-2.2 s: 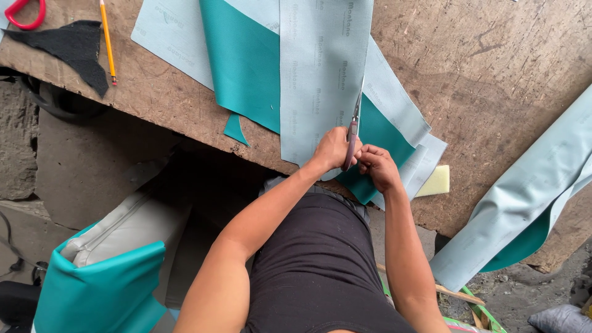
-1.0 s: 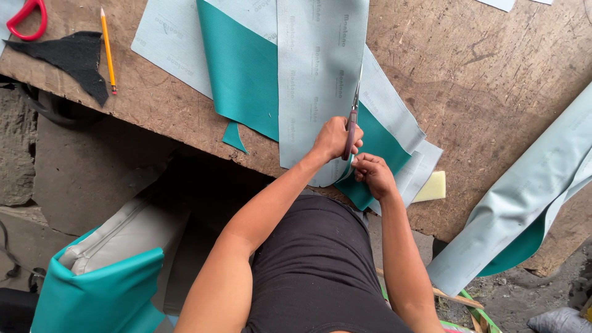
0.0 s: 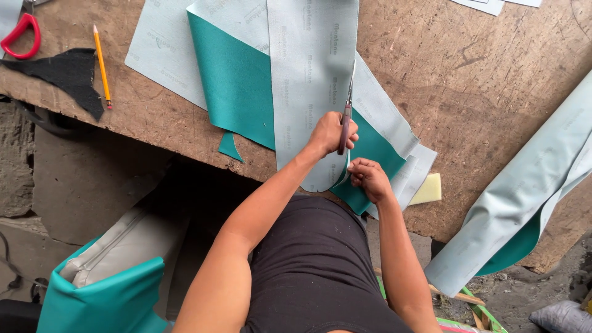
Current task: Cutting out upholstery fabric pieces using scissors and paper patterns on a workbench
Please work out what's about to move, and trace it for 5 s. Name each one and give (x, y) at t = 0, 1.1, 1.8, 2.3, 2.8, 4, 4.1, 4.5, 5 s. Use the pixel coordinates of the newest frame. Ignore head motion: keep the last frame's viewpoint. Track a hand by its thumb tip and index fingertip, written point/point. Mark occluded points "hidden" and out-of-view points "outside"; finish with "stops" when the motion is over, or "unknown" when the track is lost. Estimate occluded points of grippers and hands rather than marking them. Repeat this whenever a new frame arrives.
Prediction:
large dark-handled shears: (348, 111) hidden hidden hidden hidden (318, 171) (363, 188) (205, 93) (206, 108)
teal and grey vinyl strip with rounded end: (312, 88) (313, 95) (295, 104) (187, 106) (142, 130) stops
long folded teal and grey vinyl strip: (237, 83) (237, 83) (237, 83) (237, 83) (338, 131) (288, 89) (305, 93) (483, 141) (479, 169)
left hand: (356, 133)/(357, 137) outside outside outside outside (333, 181)/(335, 168) (365, 224)/(363, 203) (226, 118)/(202, 105) (210, 115)/(199, 115)
right hand: (349, 168)/(349, 168) (338, 162)/(369, 141) (321, 169)/(338, 162) (240, 192)/(228, 188) (367, 188)/(379, 192) (306, 182)/(317, 157) (342, 173)/(352, 156) (388, 172)/(407, 159) (298, 185)/(322, 155)

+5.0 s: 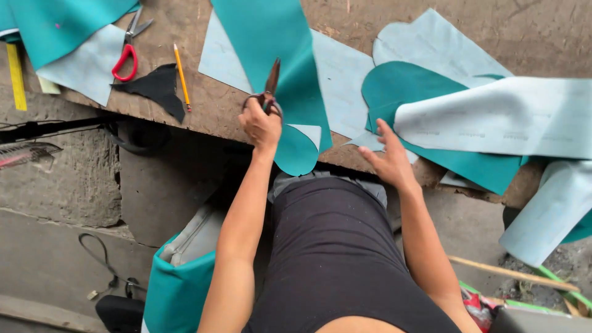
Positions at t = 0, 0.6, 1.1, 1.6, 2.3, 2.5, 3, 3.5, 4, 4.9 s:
large dark-handled shears: (268, 95) (367, 152) (230, 47) outside (402, 62) (481, 161) (222, 53) (199, 34) (202, 37) (256, 96)
teal and grey vinyl strip with rounded end: (276, 60) (342, 108) (450, 110) (563, 111) (507, 123) hidden hidden hidden hidden hidden
grey-backed teal vinyl panel: (342, 85) (342, 85) (342, 85) (198, 53) (298, 37) (452, 79) (381, 74) (281, 45) stops
teal and grey vinyl strip with traced outline: hidden outside outside outside outside outside outside outside outside (331, 56)
left hand: (272, 101)/(263, 101) (357, 168)/(360, 152) (237, 59)/(220, 58) outside (400, 100)/(398, 89) (464, 168)/(475, 150) (234, 60)/(216, 57) (204, 42)/(188, 42) (206, 50)/(190, 42) (269, 118)/(273, 98)
right hand: (360, 151)/(379, 120) (434, 129)/(444, 108) (378, 148)/(428, 131) (522, 140)/(526, 150) (452, 126)/(459, 120) (464, 135)/(486, 133) (466, 125)/(495, 120) outside outside (338, 86)/(356, 70)

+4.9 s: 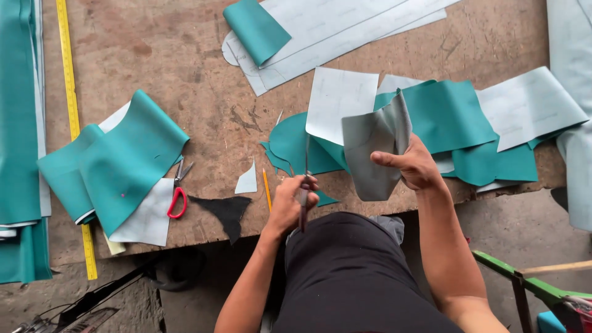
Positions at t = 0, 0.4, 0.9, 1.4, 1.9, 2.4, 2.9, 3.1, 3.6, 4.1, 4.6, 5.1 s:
large dark-handled shears: (305, 185) (332, 206) (338, 209) (340, 206) (336, 206) (335, 202) (332, 196) (332, 192) (330, 193) stops
teal and grey vinyl strip with traced outline: (361, 134) (373, 155) (383, 163) (386, 164) (381, 164) (374, 161) (367, 155) (364, 152) (356, 156) (352, 161) stops
left hand: (323, 198)/(317, 182) (341, 232)/(329, 214) (346, 231)/(333, 211) (343, 224)/(330, 210) (337, 222)/(327, 210) (332, 220)/(323, 209) (329, 216)/(321, 204) (335, 210)/(324, 203) (337, 206)/(325, 206) (335, 211)/(325, 206) stops
right hand: (369, 152)/(376, 136) (379, 178)/(386, 152) (390, 173)/(395, 163) (387, 174)/(393, 166) (383, 175)/(392, 169) (374, 170)/(382, 165) (370, 153)/(377, 154) (373, 150)/(377, 150) (364, 155)/(366, 154) (360, 163)/(363, 160) (366, 159)/(366, 158) (363, 164)/(366, 165)

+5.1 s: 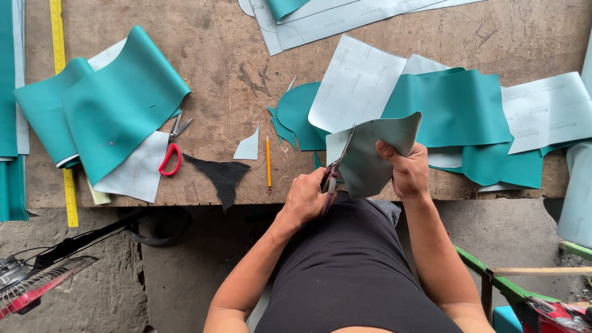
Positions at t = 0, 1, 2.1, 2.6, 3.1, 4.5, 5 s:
large dark-handled shears: (334, 169) (333, 173) (330, 176) (328, 180) (332, 183) (328, 188) (333, 186)
teal and grey vinyl strip with traced outline: (370, 139) (374, 145) (372, 149) (377, 155) (377, 160) (374, 167) (375, 170)
left hand: (339, 188)/(328, 184) (337, 193)/(318, 191) (334, 194)/(317, 192) (331, 200)/(320, 190) (331, 204)/(321, 195) stops
right hand: (378, 144)/(382, 145) (379, 149)/(387, 154) (387, 143)/(392, 152) (383, 155)/(390, 162) (373, 163)/(381, 169) (366, 164)/(375, 165) (366, 167)/(374, 166)

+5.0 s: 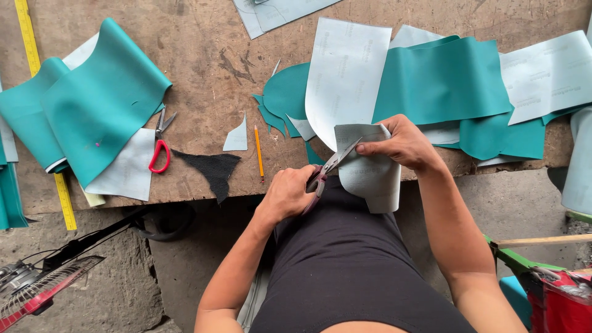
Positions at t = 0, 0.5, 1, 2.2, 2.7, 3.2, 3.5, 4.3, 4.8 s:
large dark-handled shears: (324, 172) (326, 171) (344, 170) (507, 178) (464, 176) (450, 173) (445, 181) (435, 181) (431, 178)
teal and grey vinyl strip with traced outline: (365, 153) (368, 152) (386, 152) outside outside outside (582, 154) (556, 153) (537, 148)
left hand: (326, 188)/(310, 184) (325, 189)/(312, 183) (338, 189)/(331, 177) (502, 206)/(508, 195) (457, 197)/(450, 182) (440, 201)/(433, 186) (438, 206)/(431, 193) (427, 203)/(420, 186) (429, 195)/(419, 184)
right hand: (355, 150)/(364, 149) (361, 155)/(370, 154) (380, 154)/(386, 152) outside outside/(563, 101) (574, 147)/(542, 109) (557, 156)/(524, 118) (522, 161)/(486, 122) (520, 150)/(482, 110)

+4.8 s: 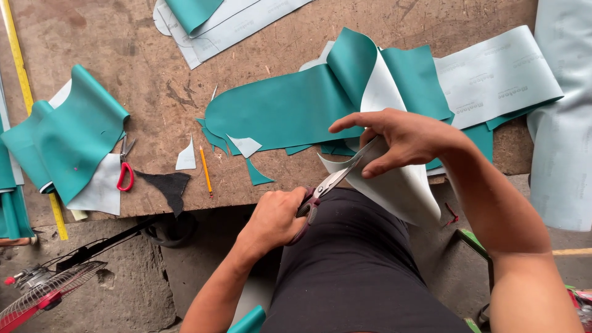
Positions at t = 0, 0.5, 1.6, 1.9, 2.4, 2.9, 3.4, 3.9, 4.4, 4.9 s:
large dark-handled shears: (315, 195) (318, 195) (312, 191) (310, 190) (314, 188) (306, 163) (304, 137) (329, 131) (331, 140) (327, 147)
teal and grey vinyl strip with traced outline: (388, 166) (389, 164) (384, 155) (387, 147) (391, 146) (372, 134) (377, 122) (387, 119) (382, 130) (376, 124)
left hand: (310, 212)/(305, 201) (313, 213)/(306, 198) (306, 209)/(296, 201) (305, 209)/(294, 203) (306, 206)/(296, 194) (307, 185)/(312, 182) (317, 146)/(304, 141) (351, 145)/(343, 141) (347, 155)/(340, 147) (340, 162)/(337, 151)
right hand: (373, 169)/(335, 131) (368, 171)/(331, 138) (371, 168)/(374, 147) (360, 159)/(380, 147) (362, 167)/(359, 148) (370, 100)/(371, 75) (389, 151)/(396, 158) (402, 136)/(386, 138) (418, 113)/(402, 113) (381, 133)/(370, 134)

